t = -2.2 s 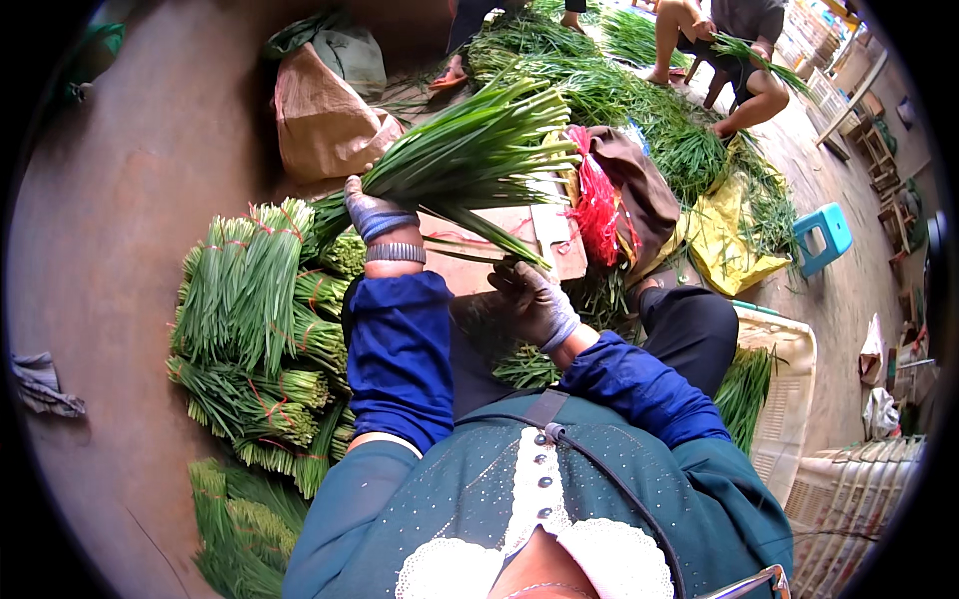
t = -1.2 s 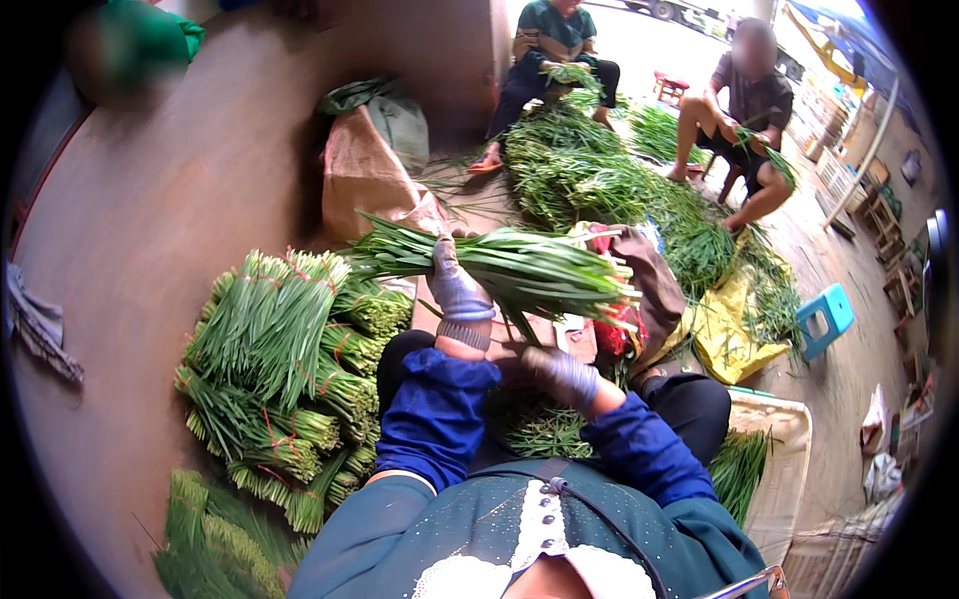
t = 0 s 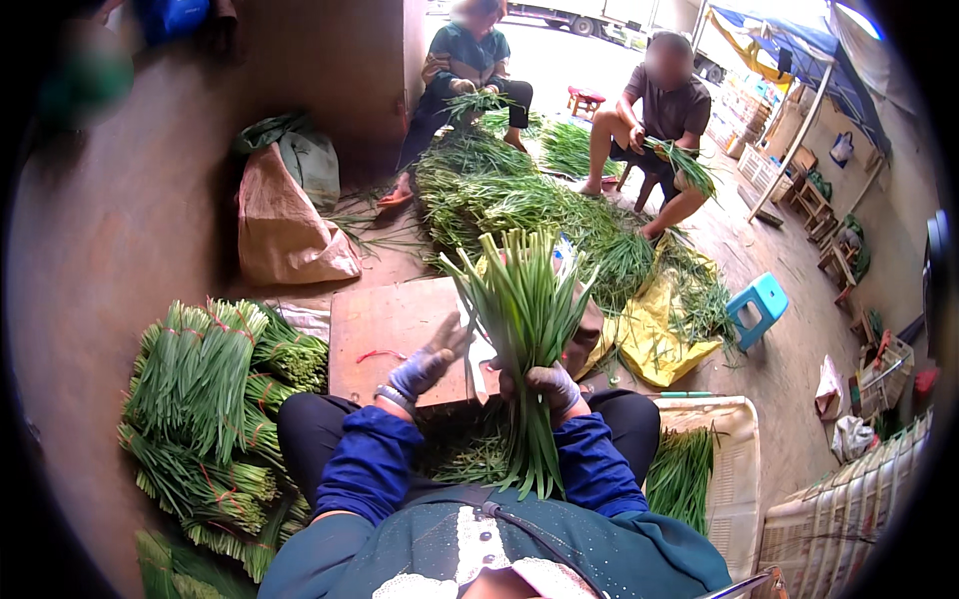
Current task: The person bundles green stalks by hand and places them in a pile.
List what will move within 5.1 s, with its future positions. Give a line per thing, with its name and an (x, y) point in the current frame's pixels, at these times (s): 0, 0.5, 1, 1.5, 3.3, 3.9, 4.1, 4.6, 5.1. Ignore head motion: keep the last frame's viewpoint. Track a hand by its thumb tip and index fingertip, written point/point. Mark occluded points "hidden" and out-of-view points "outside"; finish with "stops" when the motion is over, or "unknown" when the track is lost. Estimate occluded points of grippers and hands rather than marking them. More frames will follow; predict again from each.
bunch of green stalks: (530, 352) (476, 351) (454, 361) (482, 365) (519, 424) (531, 302) (490, 374) (499, 357) (413, 331)
left hand: (443, 353)/(460, 312) (460, 342)/(490, 330) (434, 347)/(467, 336) (492, 362)/(503, 341) (526, 377)/(552, 393) (488, 421)/(498, 435) (471, 382)/(513, 397) (492, 398)/(519, 401) (396, 336)/(441, 329)
right hand: (532, 379)/(502, 361) (479, 385)/(504, 324) (458, 368)/(479, 316) (466, 314)/(497, 272) (528, 363)/(530, 337) (505, 357)/(487, 336) (466, 458)/(444, 450) (480, 470)/(444, 477) (508, 412)/(504, 395)

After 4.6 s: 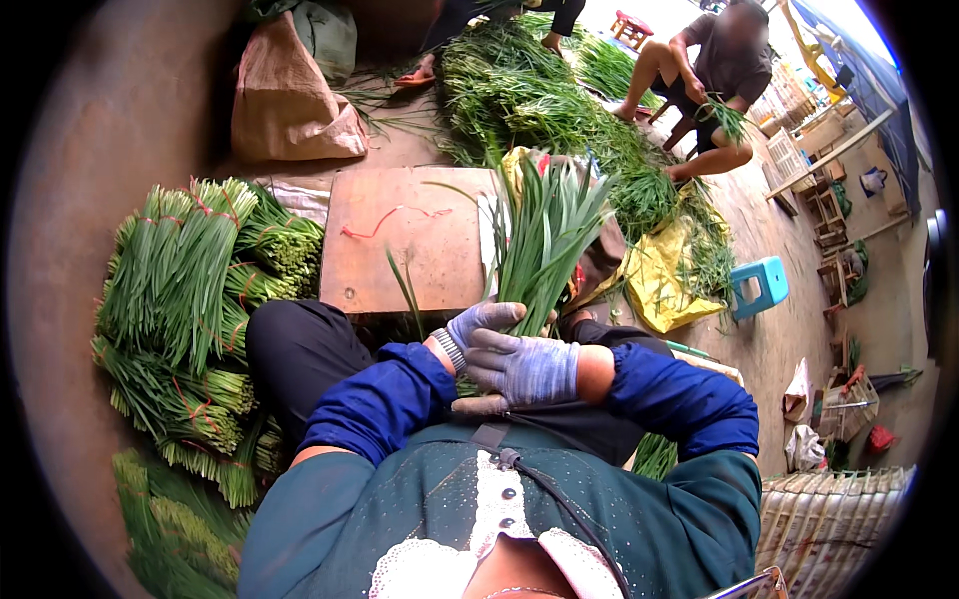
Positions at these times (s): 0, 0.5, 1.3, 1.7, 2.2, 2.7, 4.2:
bunch of green stalks: (536, 270) (442, 224) (243, 233) (246, 201) (214, 194) (292, 193) (406, 199)
few loose green stalks: hidden hidden hidden (401, 350) (418, 149) (394, 224) hidden
left hand: (518, 314)/(543, 321) (424, 228)/(476, 226) (225, 180)/(261, 152) (220, 196)/(264, 147) (202, 201)/(243, 168) (283, 197)/(317, 191) (428, 239)/(380, 199)
right hand: (499, 400)/(458, 406) (529, 332)/(527, 311) (431, 420)/(415, 412) (458, 379)/(429, 369) (434, 210)/(439, 174) (422, 246)/(424, 239) (481, 256)/(481, 246)

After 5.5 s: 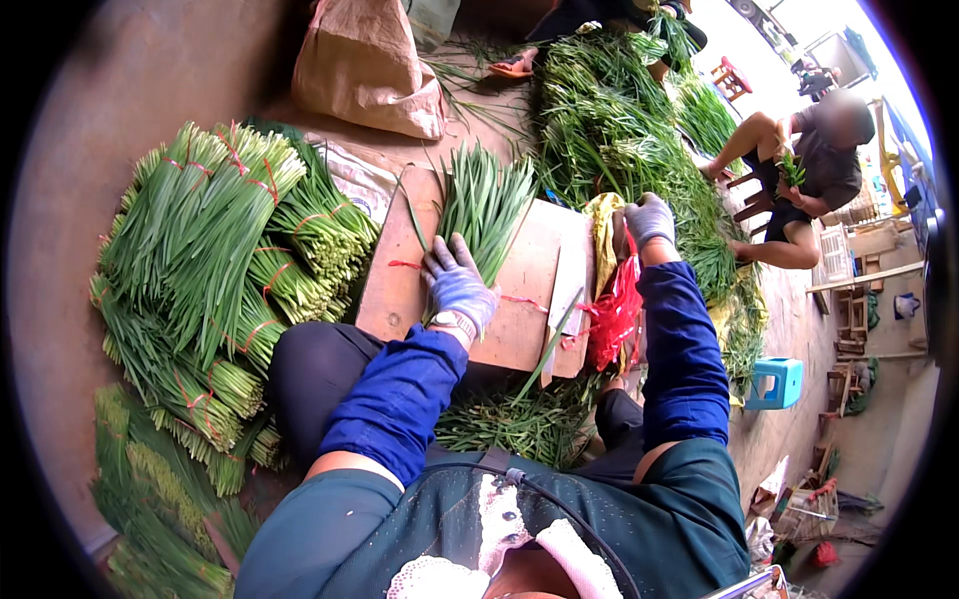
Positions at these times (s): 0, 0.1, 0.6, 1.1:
bunch of green stalks: (477, 225) (481, 222) (482, 242) outside
left hand: (493, 288)/(450, 235) (497, 287)/(454, 234) (499, 265)/(459, 218) unknown
right hand: (631, 210)/(634, 210) (624, 225)/(622, 227) (512, 320)/(526, 312) (516, 402)/(509, 383)

